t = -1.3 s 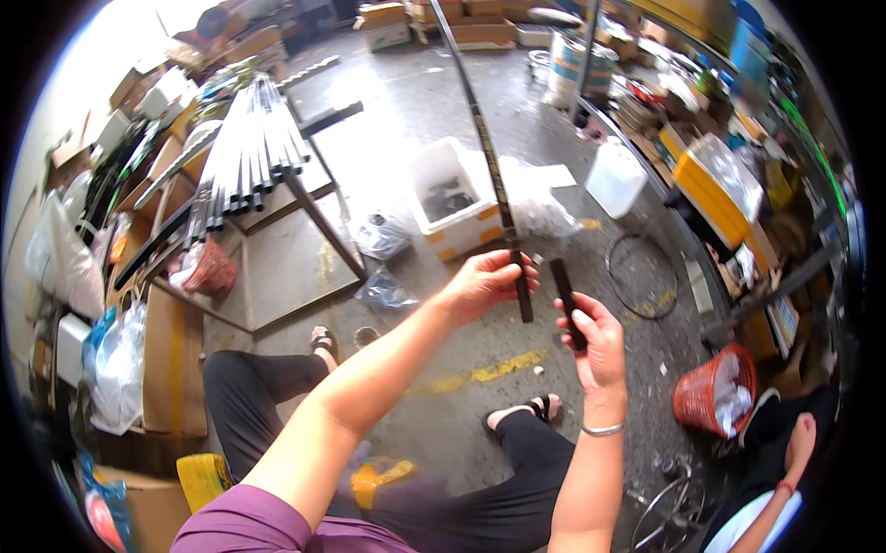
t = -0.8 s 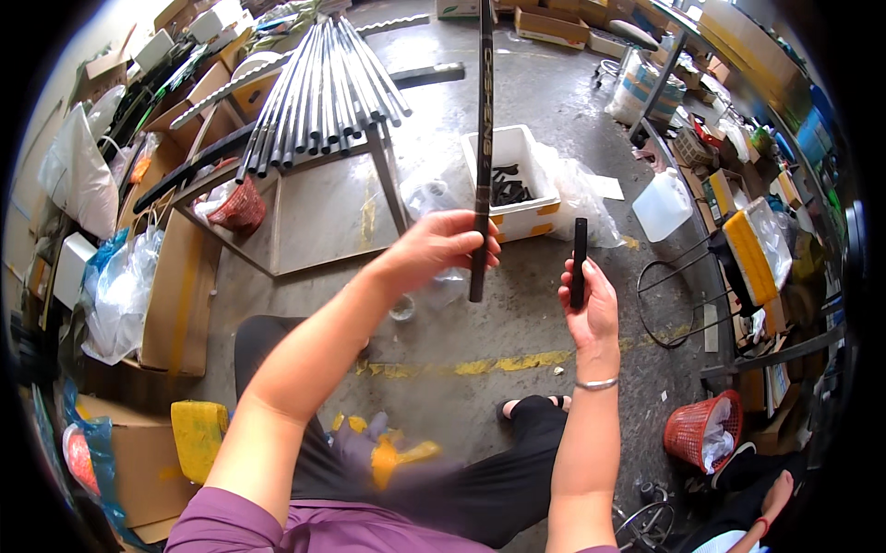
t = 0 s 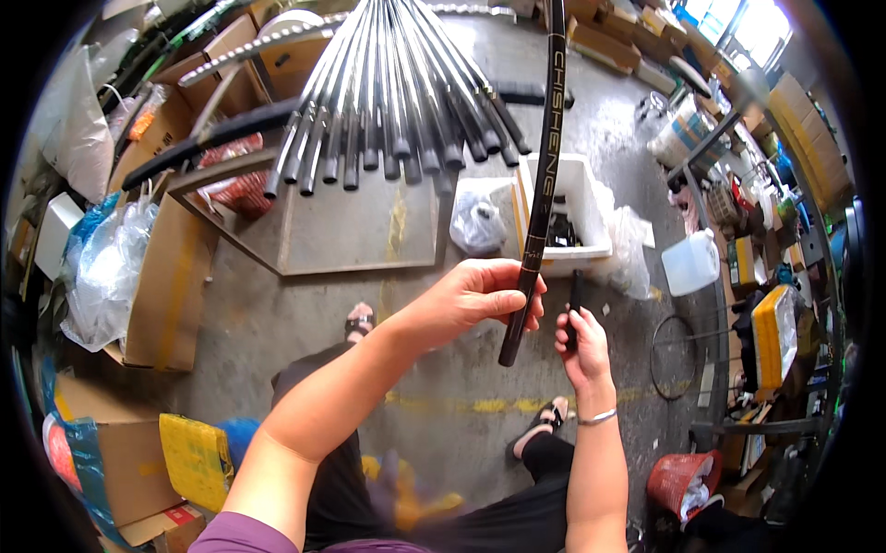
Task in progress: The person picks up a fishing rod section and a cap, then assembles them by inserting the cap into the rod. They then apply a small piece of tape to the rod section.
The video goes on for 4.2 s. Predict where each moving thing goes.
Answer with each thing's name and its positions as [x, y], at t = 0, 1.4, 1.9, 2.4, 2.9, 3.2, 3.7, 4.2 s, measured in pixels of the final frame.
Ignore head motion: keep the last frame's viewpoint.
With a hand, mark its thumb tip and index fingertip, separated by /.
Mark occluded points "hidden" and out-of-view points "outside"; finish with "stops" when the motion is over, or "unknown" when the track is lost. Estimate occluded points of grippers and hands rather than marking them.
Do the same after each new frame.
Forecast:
long black fishing rod section with gold lettering: [547, 180] [478, 247] [481, 249] [484, 245] [487, 247] [494, 249] [497, 241] [497, 234]
short black tubular rod cap: [573, 310] [482, 329] [519, 355] stops
left hand: [530, 296]/[544, 288] [475, 308]/[473, 304] [481, 309]/[477, 307] [486, 302]/[480, 299] [487, 295]/[485, 294] [491, 294]/[495, 291] [491, 287]/[504, 285] [492, 285]/[503, 282]
right hand: [572, 310]/[568, 304] [459, 337]/[467, 338] [388, 348]/[389, 342] [401, 339]/[403, 342] [415, 354]/[414, 355] [436, 357]/[437, 360] [459, 349]/[459, 353] [475, 349]/[476, 349]

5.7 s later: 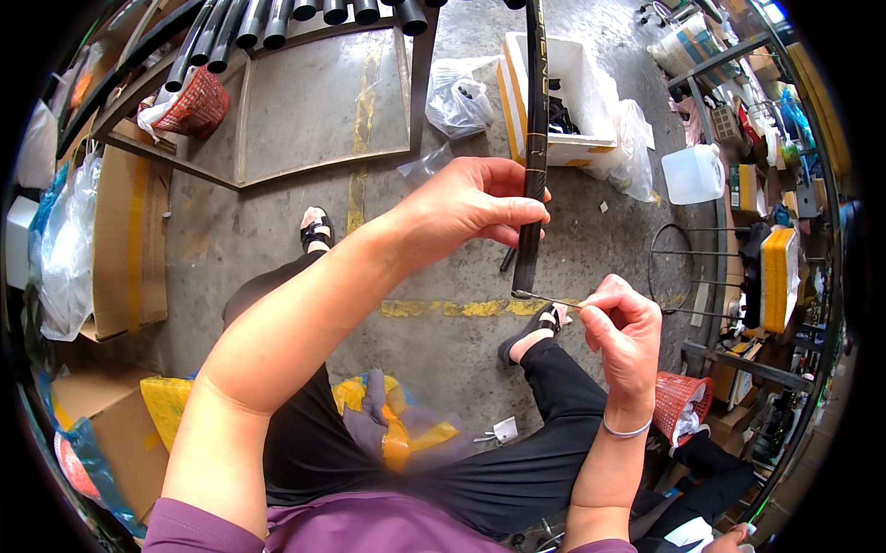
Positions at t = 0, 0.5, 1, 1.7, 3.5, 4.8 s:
long black fishing rod section with gold lettering: [537, 131] [532, 130] [529, 131] [520, 130] [507, 129] [502, 126]
thin applicator stick: [550, 300] [547, 300] [544, 300] [539, 299] [527, 296] [522, 295]
left hand: [543, 208]/[547, 196] [541, 206]/[546, 196] [536, 199]/[544, 192] [533, 194]/[542, 179] [516, 179]/[536, 167] [500, 166]/[527, 162]
right hand: [582, 311]/[585, 312] [581, 313]/[585, 314] [581, 313]/[585, 313] [574, 311]/[578, 307] [561, 307]/[563, 299] [559, 305]/[562, 298]

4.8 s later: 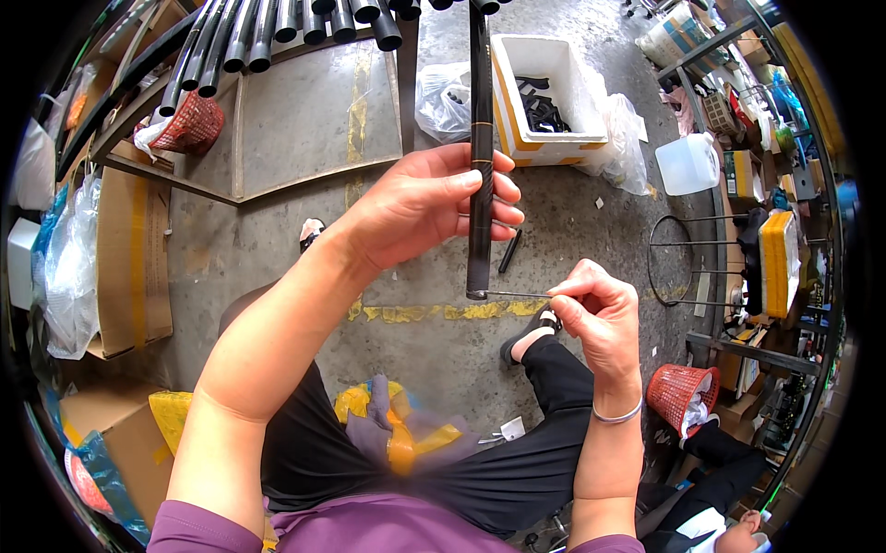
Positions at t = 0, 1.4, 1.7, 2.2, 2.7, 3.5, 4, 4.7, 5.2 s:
long black fishing rod section with gold lettering: [482, 131] [445, 120] [467, 124] [491, 76] [517, 73] [528, 117] [530, 120] [528, 118] [529, 112]
short black tubular rod cap: [509, 250] [506, 244] [502, 240] [571, 309] [526, 363] [520, 355] [521, 354] [523, 352] [523, 346]
left hand: [481, 170]/[510, 164] [456, 179]/[467, 167] [469, 178]/[481, 167] [499, 173]/[517, 162] [535, 190]/[541, 173] [550, 184]/[546, 176] [554, 183]/[547, 174] stops
right hand: [551, 303]/[553, 296] [492, 263]/[498, 256] [496, 248]/[502, 241] [581, 308]/[559, 297] [534, 359]/[509, 353] [529, 353]/[508, 339] [529, 351]/[510, 337] [532, 349]/[513, 331] [535, 343]/[512, 326]

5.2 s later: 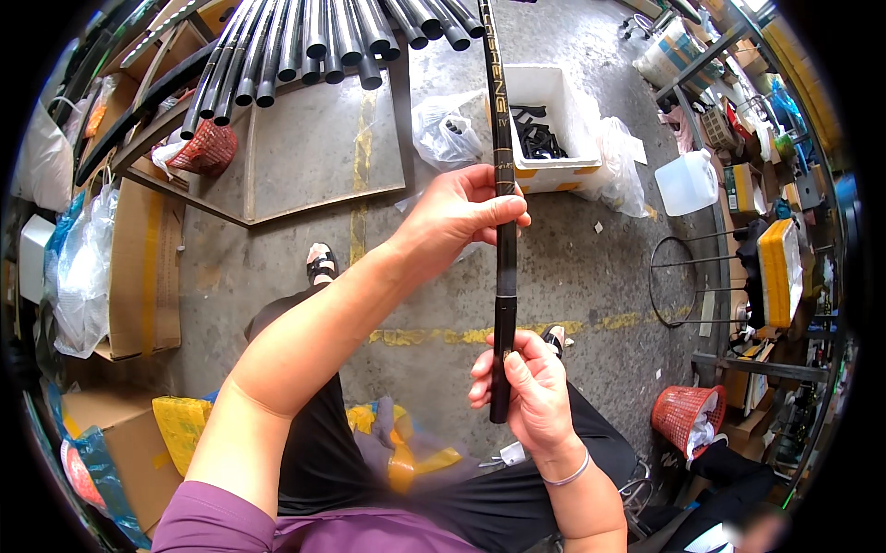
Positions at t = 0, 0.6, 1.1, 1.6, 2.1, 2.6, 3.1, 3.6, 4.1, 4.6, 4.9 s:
long black fishing rod section with gold lettering: [503, 138] [498, 132] [500, 131] [492, 134] [582, 73] outside hidden hidden outside outside outside
short black tubular rod cap: [503, 358] [505, 346] [508, 341] [497, 324] [531, 297] [550, 345] [398, 402] [464, 251] [562, 231] [583, 266] [509, 241]
clear round plastic tub of white pieces: hidden hidden hidden hidden hidden hidden hidden hidden [792, 262] [788, 258] [640, 271]
left hand: [528, 203]/[523, 194] [526, 204]/[521, 198] [496, 169]/[520, 178] [489, 171]/[505, 175] [517, 309]/[532, 282] [562, 368]/[562, 347] [429, 442]/[439, 409] [489, 292]/[478, 296] [583, 248]/[550, 257] [607, 292]/[569, 293] [541, 270]/[505, 276]
right hand: [514, 354]/[494, 339] [519, 344]/[492, 329] [519, 345]/[489, 341] [499, 335]/[475, 331] [535, 340]/[508, 313] [568, 431]/[529, 342] [659, 405]/[642, 388] [743, 305]/[744, 305] [780, 265]/[783, 272] [771, 283]/[773, 283] [627, 293]/[629, 290]

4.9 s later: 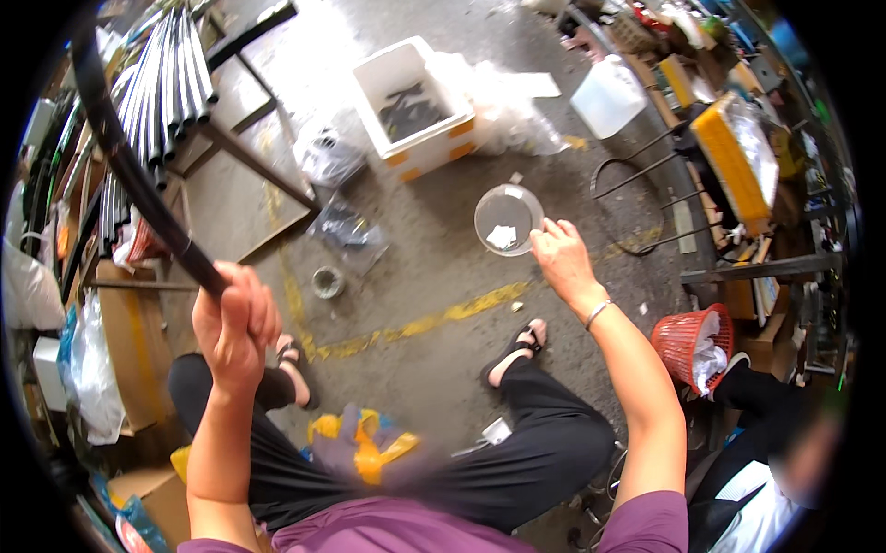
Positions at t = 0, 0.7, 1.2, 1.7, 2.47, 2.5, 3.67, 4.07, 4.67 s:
long black fishing rod section with gold lettering: [118, 152] [184, 176] [179, 182] [258, 113] [273, 187] [273, 187] [271, 187] [267, 183] [263, 182]
short black tubular rod cap: [208, 276] [223, 239] [216, 246] [300, 318] [311, 343] [311, 342] [303, 354] stops
clear round plastic tub of white pieces: [508, 220] [435, 305] stops
small white piece of tape: hidden hidden hidden [457, 253] [336, 309] [334, 307] [311, 300] hidden hidden
left hand: [223, 291]/[244, 296] [236, 256]/[246, 267] [228, 263]/[243, 274] [316, 324]/[320, 334] [312, 332]/[332, 348] [308, 331]/[333, 347] [288, 333]/[327, 361] [286, 332]/[323, 360] [283, 335]/[319, 357]
right hand: [536, 244]/[538, 239] [441, 307]/[443, 301] [448, 306]/[448, 301] [460, 262]/[469, 254] [347, 320]/[338, 299] [345, 319]/[336, 299] [319, 300]/[317, 294] unknown

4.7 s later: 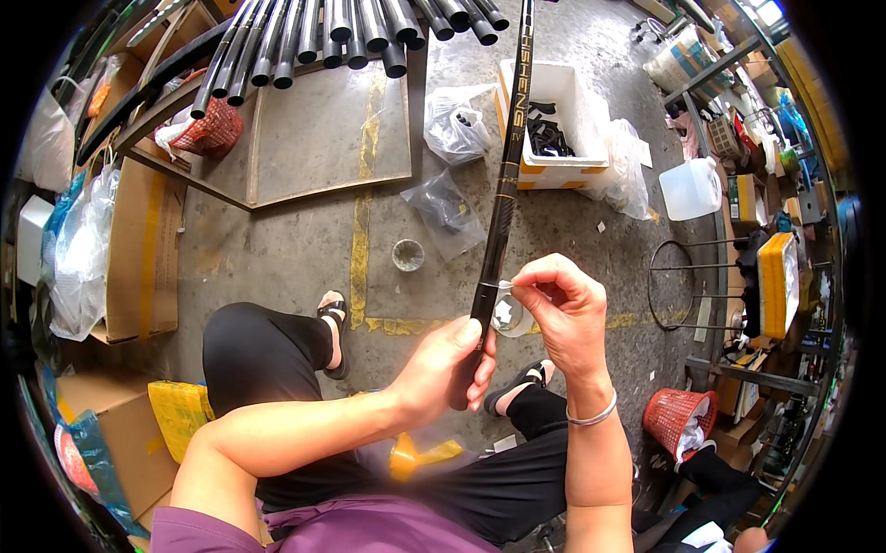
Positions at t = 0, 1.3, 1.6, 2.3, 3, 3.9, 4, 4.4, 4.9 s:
left hand: [474, 318]/[493, 350] [472, 317]/[494, 343] [477, 319]/[487, 342] [478, 318]/[488, 338] [482, 323]/[486, 332] stops

